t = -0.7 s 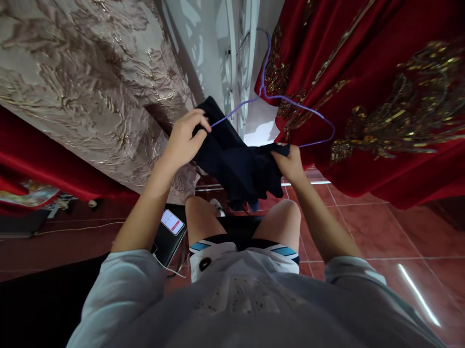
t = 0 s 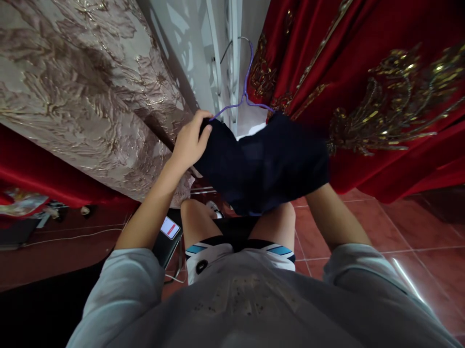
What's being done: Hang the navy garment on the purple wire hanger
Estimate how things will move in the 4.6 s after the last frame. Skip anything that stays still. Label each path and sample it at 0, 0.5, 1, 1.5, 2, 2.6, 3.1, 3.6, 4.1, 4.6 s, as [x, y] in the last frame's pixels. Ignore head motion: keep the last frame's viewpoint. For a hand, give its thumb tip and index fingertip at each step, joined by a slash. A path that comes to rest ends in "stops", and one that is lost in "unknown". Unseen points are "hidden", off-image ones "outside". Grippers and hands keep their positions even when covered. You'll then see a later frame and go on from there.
navy garment: [258, 166] [259, 157] [216, 211] [218, 172] [242, 163] [239, 160] stops
purple wire hanger: [245, 102] [254, 85] [201, 145] [185, 115] [223, 105] [217, 105] stops
left hand: [210, 127]/[212, 118] [191, 119]/[194, 116] [219, 163]/[224, 166] [179, 115]/[178, 108] [223, 174]/[225, 156] [220, 186]/[212, 181] [233, 192]/[231, 198] [228, 189]/[234, 187] [231, 192]/[235, 183] [230, 191]/[229, 187]

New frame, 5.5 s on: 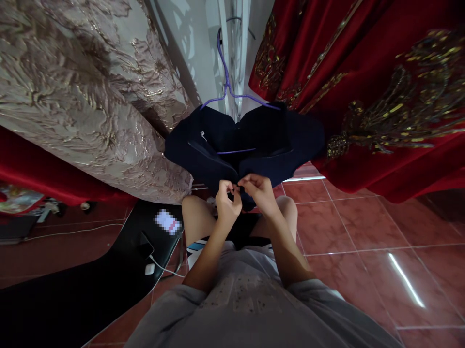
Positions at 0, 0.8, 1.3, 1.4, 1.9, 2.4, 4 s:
navy garment: [242, 151] [244, 150] [256, 149] [252, 160] [240, 183] [225, 179] [245, 161]
left hand: [237, 190]/[233, 190] [242, 139]/[243, 141] [195, 160]/[193, 161] [205, 164]/[203, 166] [233, 184]/[236, 184] [205, 194]/[200, 188] [189, 115]/[179, 122]
right hand: [243, 179]/[241, 183] [246, 146]/[250, 157] [243, 172]/[242, 177] [244, 175]/[242, 175] [238, 167]/[247, 168] [235, 149]/[228, 143] [337, 96]/[292, 117]

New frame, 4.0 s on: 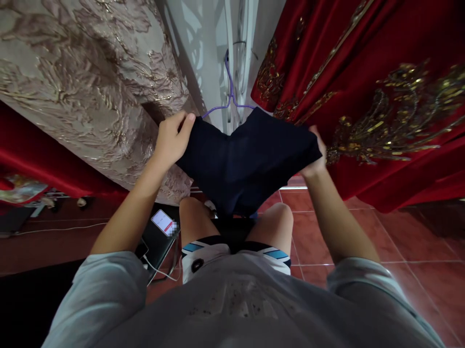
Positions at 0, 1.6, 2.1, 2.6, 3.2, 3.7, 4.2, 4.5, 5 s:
navy garment: [243, 164] [240, 162] [234, 158] [241, 153] [240, 158] [235, 155] [254, 157] [235, 188] [228, 179]
purple wire hanger: [232, 103] [244, 101] stops
left hand: [195, 119]/[186, 125] [195, 166]/[192, 162] [202, 183]/[191, 175] [241, 195]/[237, 201] [237, 165]/[236, 153] [179, 117]/[180, 119] [225, 160]/[225, 163] [232, 164]/[242, 165] [203, 187]/[200, 186]
right hand: [327, 111]/[289, 127] [265, 159]/[281, 126] unknown

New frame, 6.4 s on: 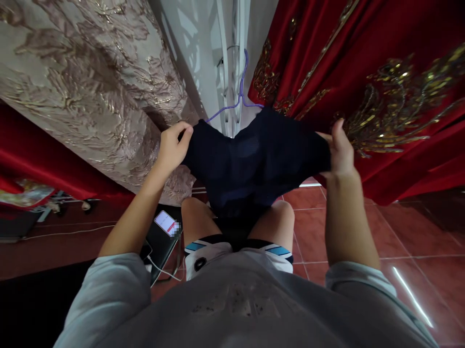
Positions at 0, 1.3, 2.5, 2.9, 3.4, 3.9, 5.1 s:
navy garment: [251, 164] [247, 149] [240, 156] [234, 158] [234, 161] [245, 158] [228, 178]
purple wire hanger: [240, 103] [219, 72] [227, 102] [227, 102] [227, 102] [227, 102] [231, 104]
left hand: [191, 126]/[194, 130] [189, 119]/[195, 110] [233, 188]/[231, 183] [239, 184]/[239, 184] [219, 132]/[219, 133] [200, 168]/[203, 176] [189, 137]/[197, 127]
right hand: [315, 121]/[295, 133] [314, 86]/[298, 98] [232, 183]/[234, 194] [239, 126]/[234, 143] [236, 147]/[233, 159] [234, 176]/[235, 176] [256, 160]/[254, 159]

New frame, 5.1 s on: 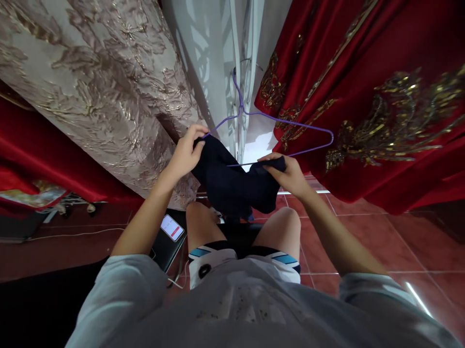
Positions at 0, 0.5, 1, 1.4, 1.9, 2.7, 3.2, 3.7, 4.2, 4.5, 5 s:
navy garment: [236, 184] [262, 168] [262, 154] [221, 214] [240, 160] [246, 162] [243, 158] [245, 156] [243, 153] [240, 159] [248, 163]
purple wire hanger: [241, 112] [237, 111] [236, 99] [194, 154] [273, 101] [254, 108] stops
left hand: [200, 143]/[208, 134] [206, 131]/[212, 127] [210, 124]/[210, 125] [217, 141]/[204, 158] unknown

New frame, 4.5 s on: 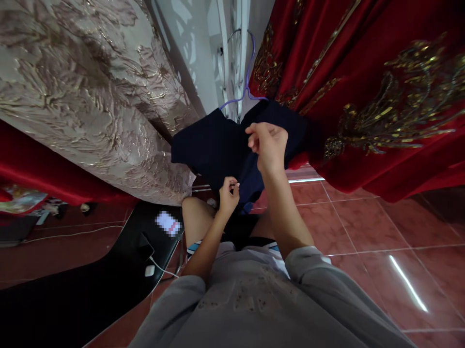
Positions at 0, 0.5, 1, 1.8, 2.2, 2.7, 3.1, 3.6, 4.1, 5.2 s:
navy garment: [234, 153] [242, 158] [253, 146] [240, 180] [231, 172] [254, 166] [255, 160] [260, 158] [226, 193] [244, 156]
purple wire hanger: [246, 95] [246, 95] [246, 95] [246, 95] [252, 96] [244, 99] [244, 97] [245, 70] [202, 169] [231, 100]
left hand: [238, 184]/[235, 182] [243, 135]/[246, 135] unknown
right hand: [248, 128]/[244, 139] [246, 140]/[247, 150] [238, 170]/[237, 177] [244, 148]/[237, 145] [262, 151]/[271, 159] [313, 131]/[312, 134] unknown

